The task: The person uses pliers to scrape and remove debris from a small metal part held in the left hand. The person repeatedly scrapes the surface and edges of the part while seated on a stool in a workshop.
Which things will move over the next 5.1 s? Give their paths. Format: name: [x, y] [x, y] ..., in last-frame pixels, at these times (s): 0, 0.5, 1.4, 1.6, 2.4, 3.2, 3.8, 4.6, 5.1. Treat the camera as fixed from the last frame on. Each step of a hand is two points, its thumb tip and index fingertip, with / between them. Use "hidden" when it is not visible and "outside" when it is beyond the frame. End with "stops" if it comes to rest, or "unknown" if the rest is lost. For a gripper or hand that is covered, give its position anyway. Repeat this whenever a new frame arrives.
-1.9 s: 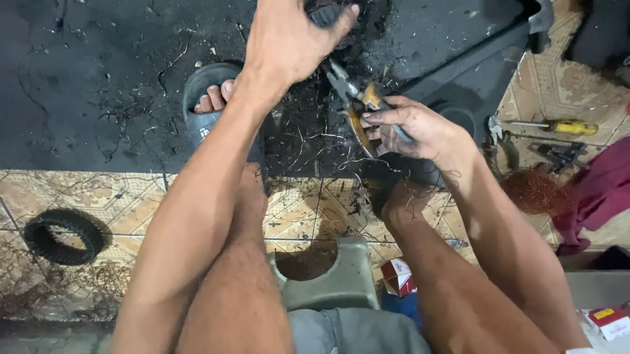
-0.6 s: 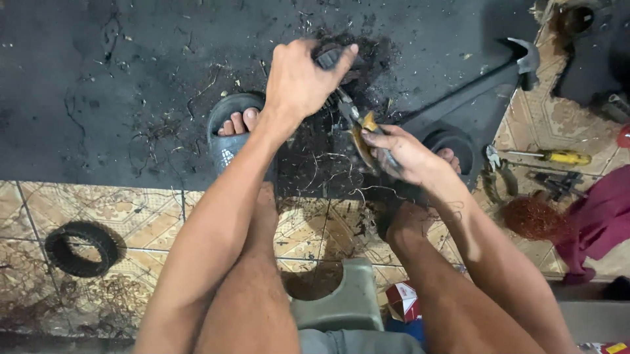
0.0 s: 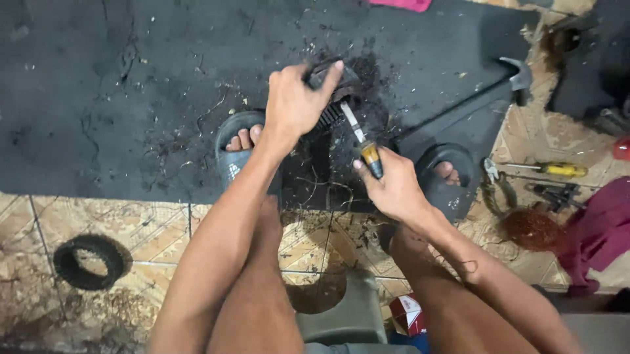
pliers with yellow and black handles: [362, 144] [389, 145] hidden hidden [347, 145] [343, 135] [347, 143] [348, 134] [348, 135]
dark ring-shaped metal stator: [330, 88] [348, 83] [195, 276] [198, 268] [332, 90] [334, 85] [334, 82] [343, 84] [338, 81]
left hand: [341, 64]/[323, 92] [371, 84]/[340, 73] [214, 272]/[211, 268] [214, 256]/[194, 258] [353, 89]/[326, 101] [361, 83]/[331, 97] [360, 79]/[335, 94] [366, 73]/[328, 90] [365, 69]/[325, 78]
right hand: [359, 163]/[375, 171] [387, 169]/[397, 173] unknown

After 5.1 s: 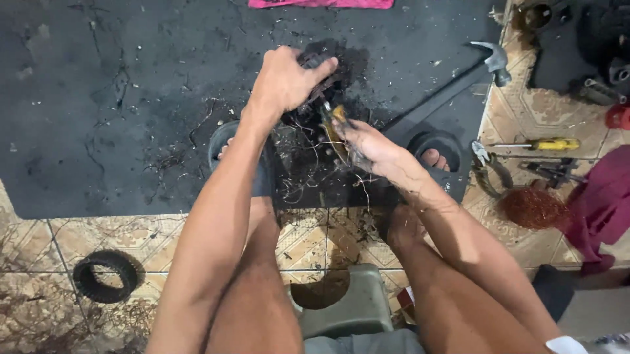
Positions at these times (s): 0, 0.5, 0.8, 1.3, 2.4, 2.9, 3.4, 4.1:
pliers with yellow and black handles: [335, 126] [338, 167] [379, 183] [362, 133] [331, 132] [324, 126] [336, 130] [328, 126]
dark ring-shaped metal stator: [314, 75] [310, 80] [305, 87] [305, 90] [308, 79] [321, 79] [314, 76] [317, 81]
left hand: [337, 59]/[302, 74] [330, 57]/[299, 79] [329, 68]/[300, 89] [330, 74]/[284, 87] [326, 72]/[299, 89] [344, 72]/[304, 86] [337, 68]/[296, 86] [340, 68]/[294, 87]
right hand: [332, 124]/[326, 130] [342, 184]/[341, 177] [393, 201]/[392, 191] [366, 151]/[381, 155] [331, 151]/[325, 149] [327, 139]/[336, 139] [332, 145]/[338, 147] [324, 135]/[331, 138]

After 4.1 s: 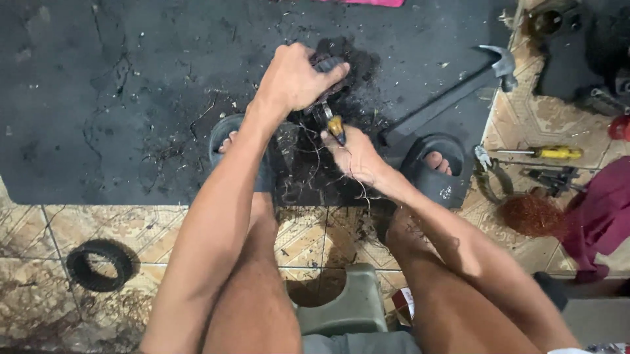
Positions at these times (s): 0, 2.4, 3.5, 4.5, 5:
pliers with yellow and black handles: [333, 123] [454, 142] [344, 130] [328, 123] [342, 126]
left hand: [348, 64]/[301, 81] [341, 84]/[302, 93] [342, 82]/[314, 93] [345, 68]/[303, 79] [346, 76]/[300, 85]
right hand: [328, 132]/[335, 135] [462, 158]/[458, 166] [349, 146]/[344, 154] [339, 127]/[332, 126] [347, 121]/[345, 128]

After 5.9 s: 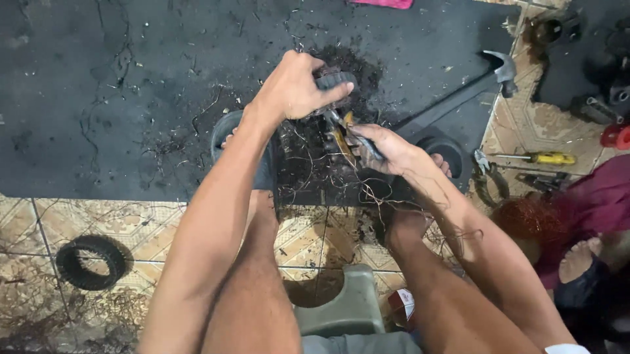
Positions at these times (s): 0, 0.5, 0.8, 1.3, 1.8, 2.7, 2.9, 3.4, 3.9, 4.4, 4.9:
pliers with yellow and black handles: [345, 133] [331, 134] [336, 130] [355, 178] [373, 135] [369, 144] [360, 137] [352, 137] [337, 141] [338, 143] [359, 140]
dark ring-shaped metal stator: [331, 90] [321, 84] [305, 71] [328, 88] [332, 92] [330, 82] [329, 82] [326, 83] [330, 80] stops
left hand: [352, 86]/[314, 86] [341, 80]/[312, 95] [313, 58]/[294, 80] [350, 90]/[320, 65] [355, 78]/[327, 84] [354, 70]/[323, 77] [353, 72]/[321, 79] [352, 72]/[322, 77] [352, 67]/[323, 75] [351, 63]/[320, 71] [351, 62]/[319, 72]
right hand: [348, 129]/[343, 141] [334, 150]/[342, 143] [339, 158]/[343, 143] [368, 195]/[369, 185] [377, 149]/[387, 159] [373, 159]/[367, 162] [363, 152]/[365, 161] [356, 151]/[354, 159] [336, 161]/[341, 155] [337, 162]/[345, 163] [361, 150]/[354, 152]

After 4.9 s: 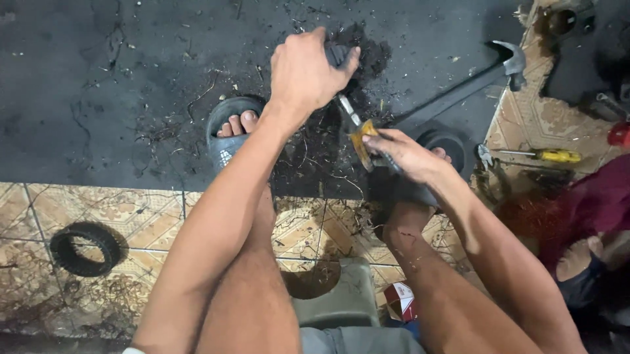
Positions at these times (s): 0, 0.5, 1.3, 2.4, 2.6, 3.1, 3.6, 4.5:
pliers with yellow and black handles: [361, 131] [344, 116] [354, 125] [377, 147] [369, 126] [342, 122] [351, 123] [345, 125]
left hand: [356, 48]/[321, 58] [357, 48]/[323, 55] [359, 50]/[324, 57] [357, 47]/[322, 56] [357, 47]/[322, 56] [358, 49]/[322, 57] [358, 49]/[322, 54] [356, 50]/[329, 35]
right hand: [363, 141]/[356, 143] [343, 139]/[355, 128] [363, 124]/[361, 134] [382, 165]/[386, 172] [375, 131]/[366, 143] [344, 137]/[351, 139] [356, 119]/[350, 132] [352, 120]/[343, 139]

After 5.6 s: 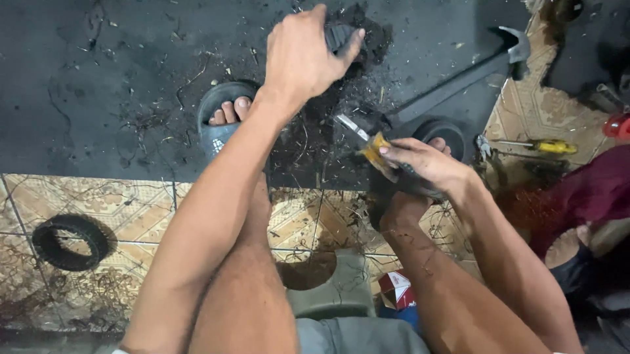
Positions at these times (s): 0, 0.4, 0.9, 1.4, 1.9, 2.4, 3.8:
pliers with yellow and black handles: [372, 147] [410, 143] [363, 121] [344, 117] [354, 122] [360, 119] [360, 112]
dark ring-shaped metal stator: [334, 44] [334, 47] [338, 45] [339, 46] [351, 50] [337, 41] [353, 48]
left hand: [361, 33]/[323, 41] [359, 34]/[322, 42] [361, 31]/[323, 41] [365, 33]/[327, 36] [377, 34]/[339, 34] [362, 25]/[324, 31] [381, 45]/[353, 17]
right hand: [383, 154]/[383, 161] [425, 150]/[408, 164] [376, 127]/[368, 136] [357, 142]/[359, 137] [350, 139]/[364, 148] [371, 127]/[369, 132] [356, 119]/[353, 130]

